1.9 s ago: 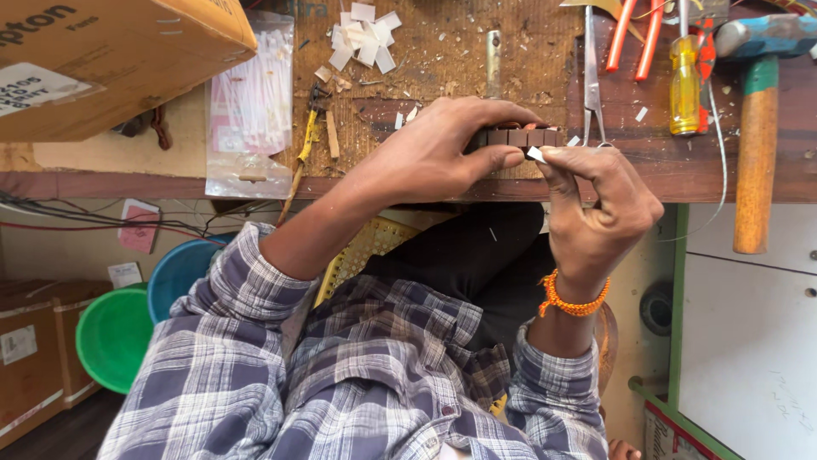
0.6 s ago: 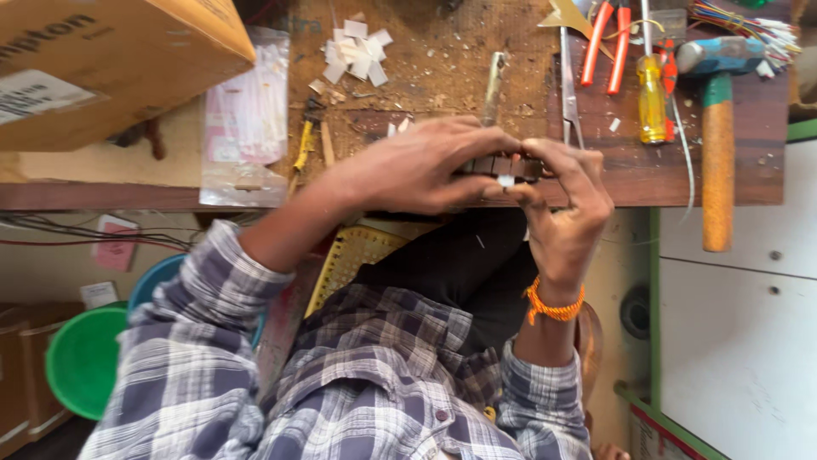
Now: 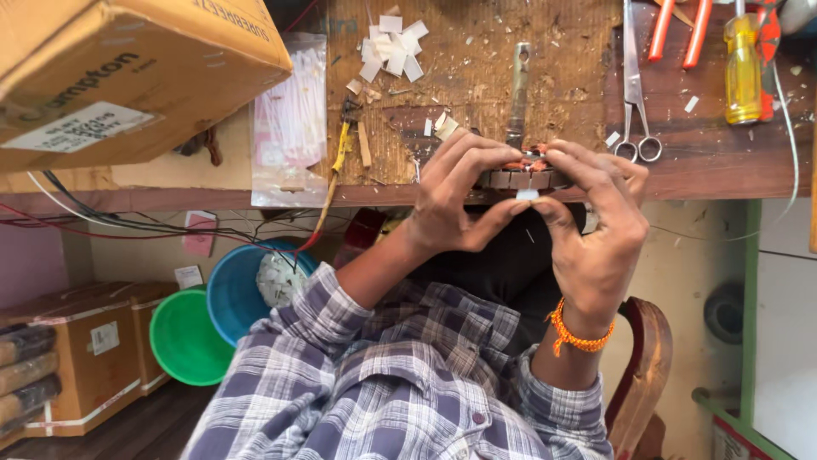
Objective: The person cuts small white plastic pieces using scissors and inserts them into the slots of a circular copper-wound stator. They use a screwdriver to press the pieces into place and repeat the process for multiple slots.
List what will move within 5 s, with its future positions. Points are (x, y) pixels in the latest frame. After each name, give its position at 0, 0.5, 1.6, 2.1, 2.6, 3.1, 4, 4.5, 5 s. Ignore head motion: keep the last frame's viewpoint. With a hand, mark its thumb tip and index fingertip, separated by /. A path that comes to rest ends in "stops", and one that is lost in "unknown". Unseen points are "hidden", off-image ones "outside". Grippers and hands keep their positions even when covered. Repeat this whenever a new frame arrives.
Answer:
copper-wound stator with shaft: (518, 175) (518, 185) (516, 175) (515, 188) (500, 183) (512, 186) (477, 133) (535, 115) (532, 115)
left hand: (525, 202)/(513, 154) (531, 211)/(513, 165) (510, 196)/(513, 149) (501, 206)/(524, 166) (500, 227)/(507, 191) (520, 233)/(511, 190) (492, 176)/(451, 109) (520, 139)/(544, 82) (518, 177)/(534, 62)
right hand: (522, 197)/(553, 159) (521, 205)/(553, 165) (511, 193)/(540, 148) (506, 197)/(529, 162) (496, 216)/(515, 181) (519, 210)/(535, 183) (463, 201)/(487, 161) (604, 233)/(604, 222) (607, 223)/(607, 213)

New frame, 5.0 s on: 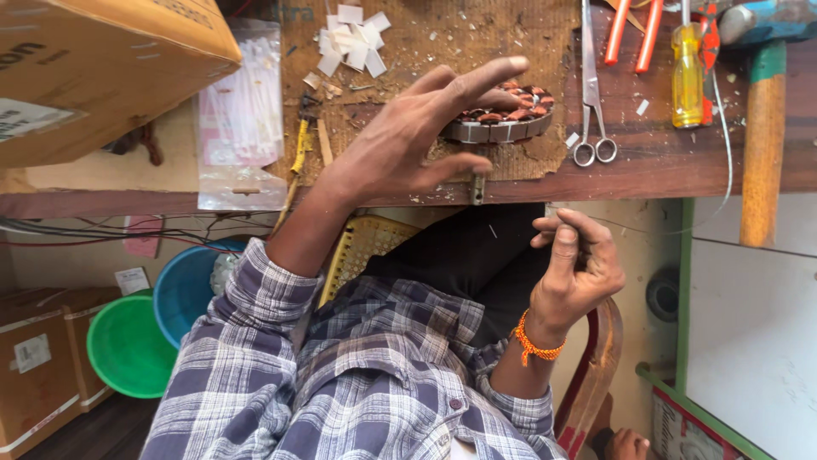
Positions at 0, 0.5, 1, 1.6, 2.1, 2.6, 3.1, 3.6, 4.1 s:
left hand: (482, 178)/(498, 65) (483, 159)/(498, 105) (493, 169)/(508, 85) (363, 221)/(371, 215) (464, 234)/(472, 233) (578, 405)/(571, 380) (556, 405)/(552, 389) (600, 424)/(605, 411) (541, 224)/(544, 212)
right hand: (565, 222)/(564, 212) (549, 220)/(545, 208) (565, 235)/(557, 223) (535, 259)/(526, 252) outside outside (721, 453)/(708, 447) (592, 373)/(580, 369) (620, 307)/(599, 293)

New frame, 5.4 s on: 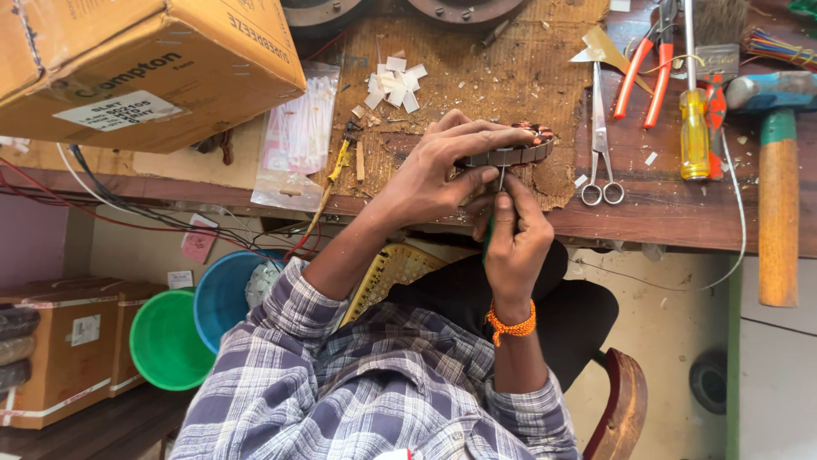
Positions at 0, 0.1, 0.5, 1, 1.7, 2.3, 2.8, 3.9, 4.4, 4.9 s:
copper-wound stator with shaft: (504, 149) (504, 151) (510, 151) (504, 151) (524, 158) (513, 173) (520, 158) (509, 157) stops
small green-handled screwdriver: (494, 211) (496, 212) (499, 204) (503, 188) (547, 110) (547, 110) (558, 112) (488, 227) (497, 216) (500, 206)
small white plastic piece: hidden hidden hidden (504, 147) hidden hidden (518, 172) (505, 162) (505, 159) (509, 154)
left hand: (492, 177)/(524, 132) (493, 176)/(526, 133) (502, 178)/(538, 139) (500, 176)/(508, 80) (518, 186)/(531, 89) (503, 200)/(533, 117) (512, 195)/(532, 148) (494, 190)/(521, 145) (494, 186)/(519, 143) (496, 184)/(527, 139)
right hand: (503, 191)/(492, 170) (504, 187)/(492, 173) (507, 186)/(498, 180) (500, 186)/(499, 190) (572, 139)/(566, 127) (545, 180)/(528, 148) (570, 129)/(570, 97) (502, 199)/(494, 186) (502, 197)/(493, 184) (503, 194)/(492, 179)

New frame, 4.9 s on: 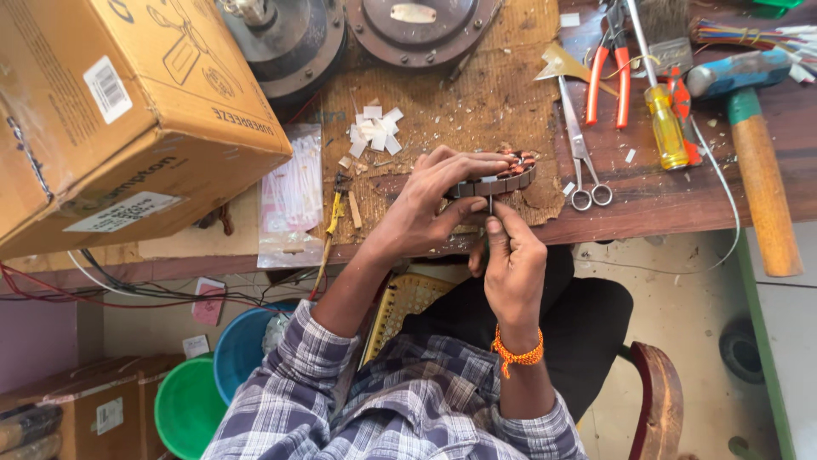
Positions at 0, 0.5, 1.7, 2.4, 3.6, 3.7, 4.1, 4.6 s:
copper-wound stator with shaft: (492, 178) (496, 176) (506, 179) (508, 170) (486, 176) (485, 171) (498, 180) (503, 179)
small green-handled screwdriver: (490, 227) (492, 235) (502, 119) stops
small white plastic piece: (489, 179) (495, 174) hidden hidden (511, 203) (512, 201) (521, 207) (536, 184)
left hand: (482, 208)/(503, 162) (486, 206)/(503, 162) (503, 201)/(501, 132) (502, 190)/(509, 107) (494, 190)/(496, 148) (493, 188)/(496, 139) (502, 190)/(515, 154) (513, 191)/(520, 156)
right hand: (491, 215)/(478, 202) (496, 204)/(482, 212) (539, 136)/(542, 130) (639, 283)/(649, 264) (516, 199)/(521, 196) (516, 199)/(519, 195) (521, 204)/(529, 201) (537, 177)/(548, 174)

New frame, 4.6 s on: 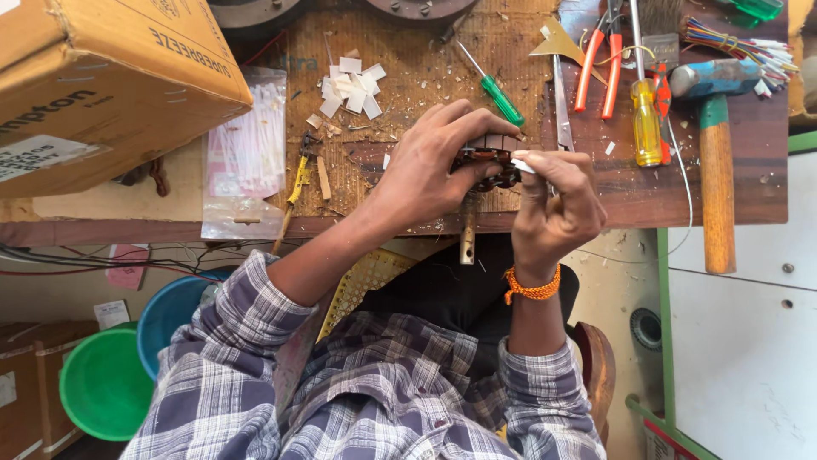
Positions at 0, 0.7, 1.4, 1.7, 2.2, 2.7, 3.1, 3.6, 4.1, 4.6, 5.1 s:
copper-wound stator with shaft: (488, 156) (489, 160) (488, 164) (494, 169) (498, 164) (484, 189) (478, 196) (472, 207) (471, 200) (480, 143) (482, 155)
small white plastic piece: (522, 165) (518, 167) (504, 181) (506, 184) (503, 182) (493, 209) (492, 216) (484, 220) hidden hidden hidden
left hand: (496, 169)/(509, 133) (499, 174)/(509, 130) (490, 182)/(501, 148) (491, 186)/(499, 151) (497, 184)/(497, 151) (483, 230)/(500, 167) (489, 223)/(481, 181) (484, 224)/(471, 185) (483, 216)/(475, 181) (474, 176)/(496, 135) (478, 182)/(494, 137)
right hand: (524, 158)/(537, 156) (522, 162)/(524, 162) (506, 179)/(520, 174) (513, 187)/(521, 179) (509, 183)/(511, 175) (486, 213)/(514, 170) (487, 220)/(508, 177) (478, 220)/(498, 179) (485, 214)/(505, 180) (596, 223)/(591, 218) (585, 248)/(579, 241)

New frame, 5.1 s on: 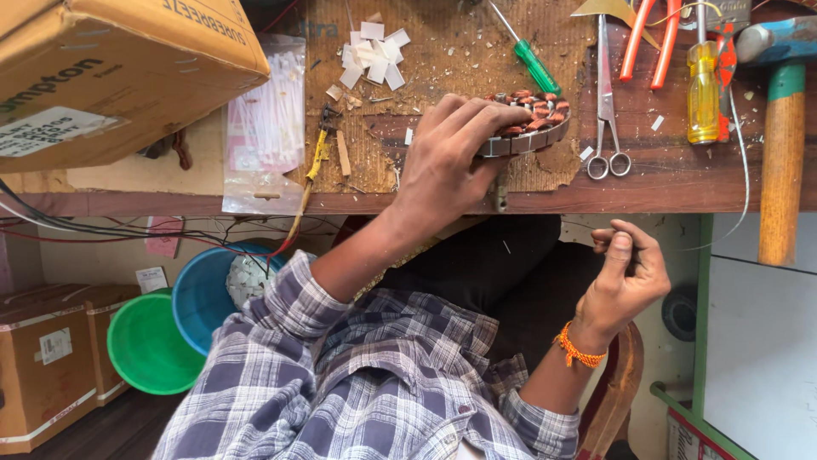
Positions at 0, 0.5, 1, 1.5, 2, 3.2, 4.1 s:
copper-wound stator with shaft: (513, 128) (507, 125) (513, 127) (517, 125) (516, 121) (499, 120) (499, 120)
small white plastic piece: hidden hidden hidden hidden hidden (420, 65) (447, 246)
left hand: (507, 158)/(527, 108) (504, 141)/(510, 123) (503, 137)/(518, 111) (529, 158)/(526, 86) (493, 148)/(516, 105) (418, 56)/(416, 44) (449, 244)/(462, 202)
right hand: (622, 231)/(616, 224) (614, 238)/(607, 233) (613, 242)/(606, 236) (616, 244)/(608, 236) (624, 253)/(619, 244) (639, 220)/(634, 212) (455, 250)/(457, 244)

